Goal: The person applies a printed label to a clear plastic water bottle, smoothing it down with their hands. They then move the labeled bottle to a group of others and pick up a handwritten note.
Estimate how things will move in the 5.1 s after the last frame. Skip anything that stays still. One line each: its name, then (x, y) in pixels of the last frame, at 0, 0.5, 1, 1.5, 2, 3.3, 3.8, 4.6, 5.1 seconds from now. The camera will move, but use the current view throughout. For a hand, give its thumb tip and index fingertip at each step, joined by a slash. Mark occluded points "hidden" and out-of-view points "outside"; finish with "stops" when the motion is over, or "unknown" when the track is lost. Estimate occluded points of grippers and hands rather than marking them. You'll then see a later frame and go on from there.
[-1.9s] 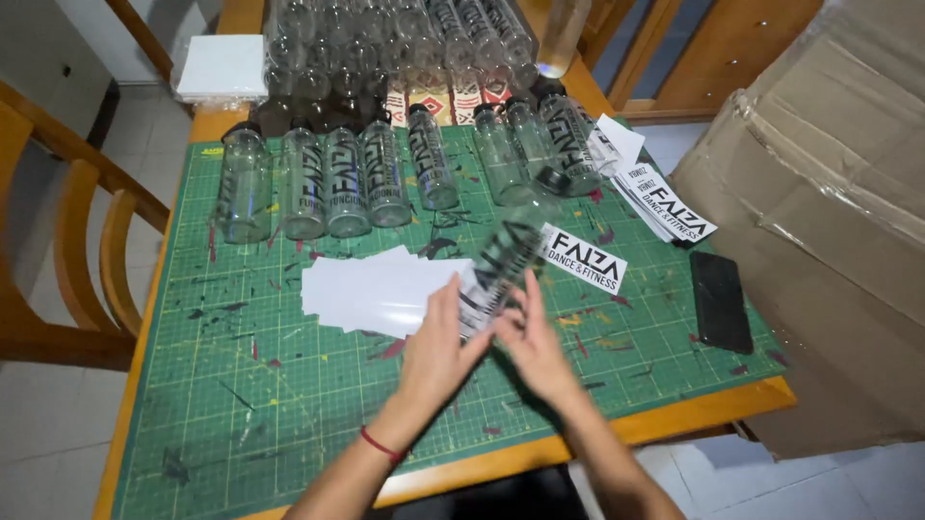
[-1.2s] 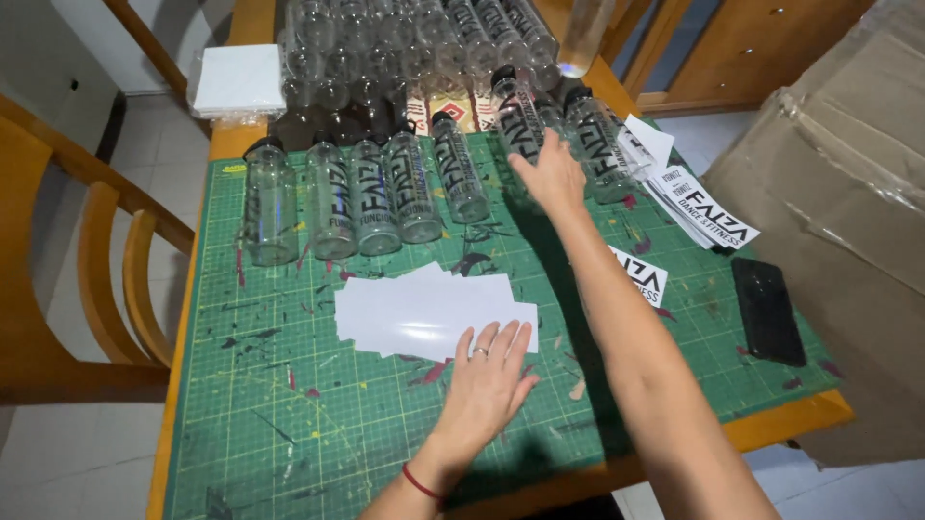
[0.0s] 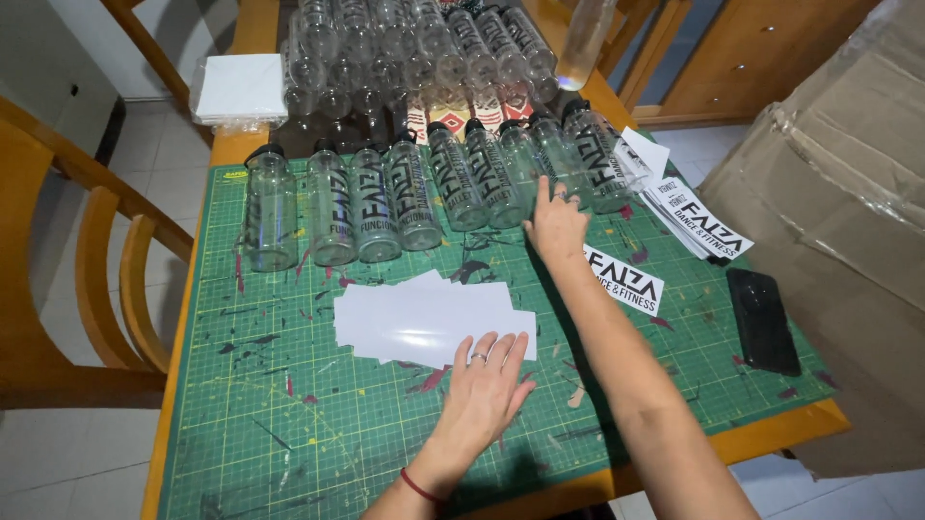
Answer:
clear bottle with black cap: (525, 168) (529, 157) (513, 271) (532, 364) (529, 392) (536, 390) (538, 386) (537, 395) (537, 395)
FAIZA Dance & Fitness printed label: (623, 280) (623, 280) (623, 280) (623, 280) (618, 280) (616, 281) (626, 268) (506, 288) (525, 282)
left hand: (533, 383)/(522, 337) (531, 378)/(522, 336) (544, 378)/(502, 311) (489, 423)/(470, 356) (485, 422)/(478, 370) (478, 423)/(471, 349) (479, 418)/(469, 344) (451, 298)/(454, 287) (466, 310)/(476, 286)
right hand: (523, 224)/(546, 176) (536, 213)/(550, 167) (532, 362)/(562, 311) (575, 440)/(568, 418) (612, 314)/(633, 273) (611, 298)/(634, 279) (613, 289)/(623, 265) (590, 278)/(590, 271) (491, 321)/(492, 297)

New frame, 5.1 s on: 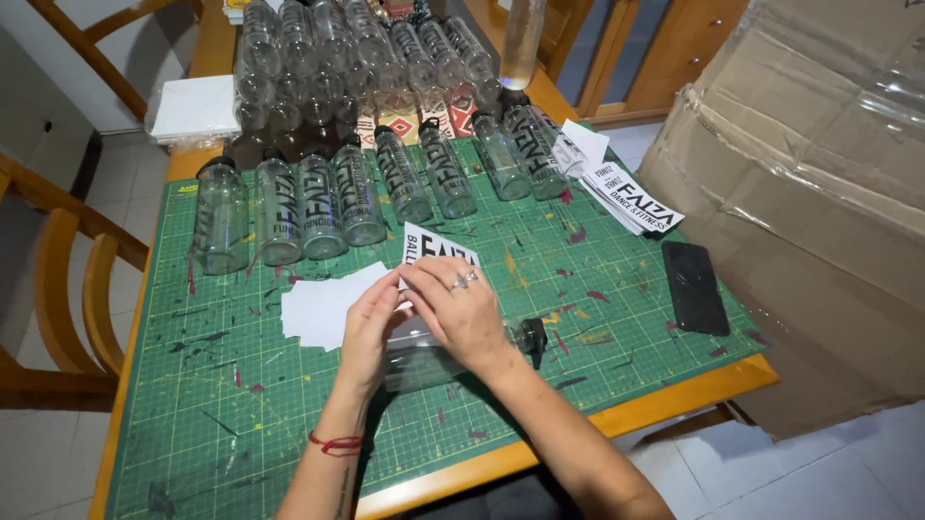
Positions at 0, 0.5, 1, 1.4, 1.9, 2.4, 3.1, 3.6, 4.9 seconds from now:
left hand: (391, 289)/(404, 268) (420, 310)/(421, 260) (419, 315)/(424, 258) (415, 319)/(420, 260) (420, 328)/(424, 261) (419, 326)/(426, 262) (411, 328)/(428, 264) stops
right hand: (404, 293)/(401, 270) (421, 279)/(421, 266) (420, 280)/(418, 267) (420, 279)/(418, 270) (423, 271)/(421, 267) stops

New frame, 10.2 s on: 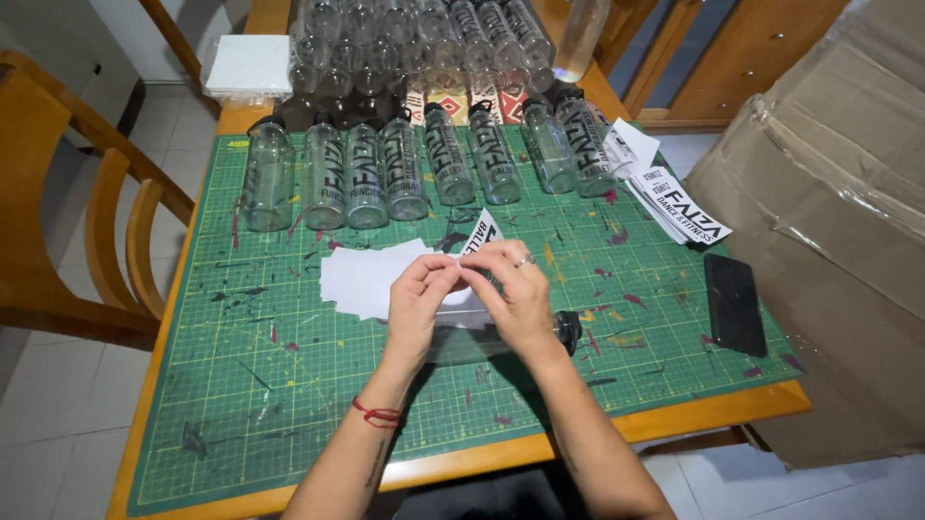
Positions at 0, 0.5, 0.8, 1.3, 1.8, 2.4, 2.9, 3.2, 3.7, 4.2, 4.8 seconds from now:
left hand: (450, 268)/(454, 263) (452, 266)/(459, 260) (461, 270)/(466, 250) (461, 272)/(468, 248) (462, 274)/(469, 249) (464, 274)/(468, 248) (465, 275)/(469, 247) (464, 274)/(468, 246) (463, 274)/(467, 246) (464, 274)/(469, 248) (450, 262)/(455, 260)
right hand: (464, 269)/(461, 261) (465, 266)/(465, 259) (474, 258)/(470, 253) (478, 254)/(472, 251) (478, 253)/(474, 249) (475, 255)/(474, 249) (478, 251)/(475, 250) (478, 252)/(474, 248) (474, 253)/(474, 248) (478, 251)/(475, 249) (463, 263)/(461, 261)

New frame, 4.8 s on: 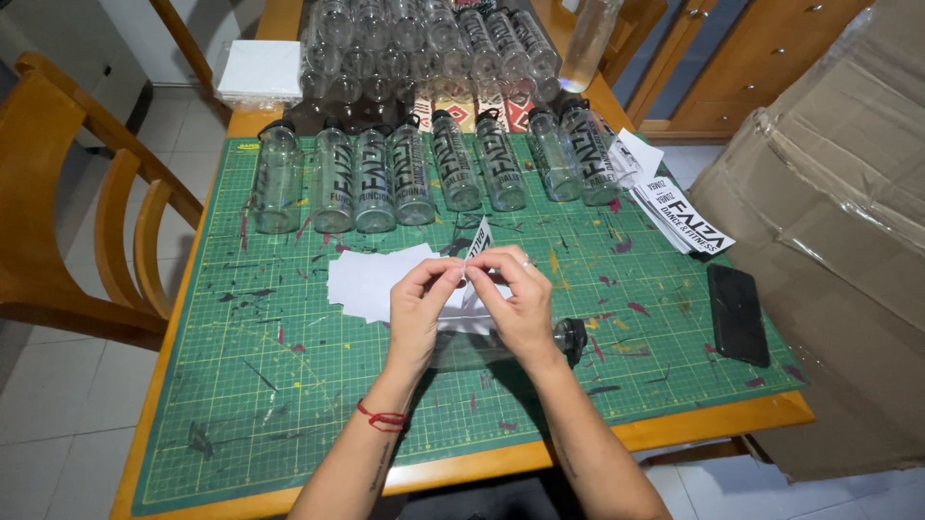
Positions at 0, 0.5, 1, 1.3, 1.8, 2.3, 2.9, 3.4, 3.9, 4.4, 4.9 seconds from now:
FAIZA Dance & Fitness printed label: (480, 244) (465, 248) (481, 255) (508, 232) (638, 285) (560, 351) (487, 412) (495, 425) (502, 403) (497, 385) (498, 388)
white label backing sheet: hidden hidden (443, 250) (422, 245) (345, 265) (387, 281) stops
left hand: (457, 268)/(463, 266) (456, 268)/(460, 269) (412, 252)/(418, 252) (364, 248)/(366, 252) (290, 278)/(288, 280) (517, 376)/(525, 334) (429, 424)/(429, 415) (439, 434)/(441, 424) (445, 422)/(444, 420) (440, 397)/(442, 397) (435, 403)/(439, 400)
right hand: (471, 269)/(469, 266) (467, 270)/(468, 266) (505, 251)/(500, 251) (566, 249)/(561, 248) (680, 279)/(671, 277) (560, 367)/(557, 361) (533, 397)/(548, 356) (548, 423)/(548, 423) (557, 402)/(550, 389) (551, 379)/(551, 365) (557, 381)/(558, 355)

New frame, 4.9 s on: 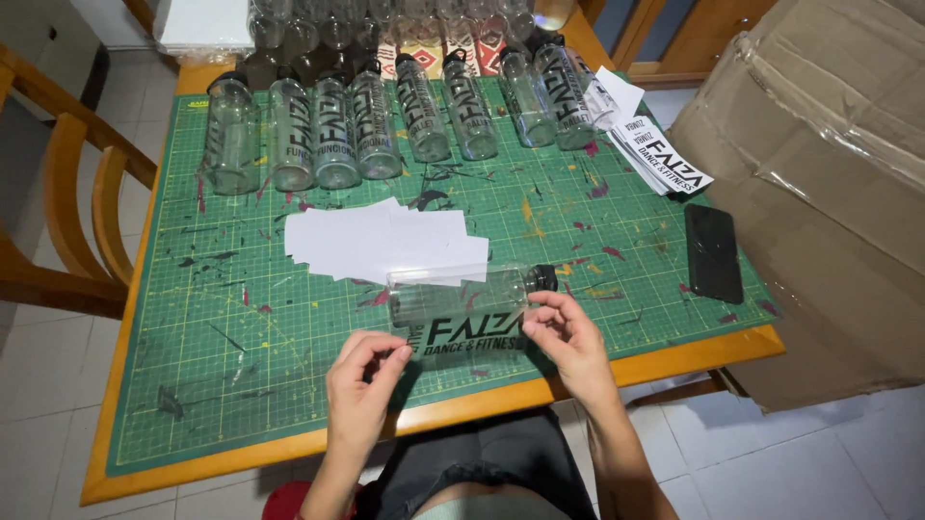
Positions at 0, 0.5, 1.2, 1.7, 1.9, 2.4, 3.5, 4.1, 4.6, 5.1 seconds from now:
FAIZA Dance & Fitness printed label: (468, 335) (466, 321) (463, 300) stops
left hand: (404, 352)/(408, 350) (402, 336)/(398, 335) (403, 314)/(395, 324) stops
right hand: (529, 326)/(530, 300) (528, 313)/(528, 308) (519, 284)/(525, 286) stops

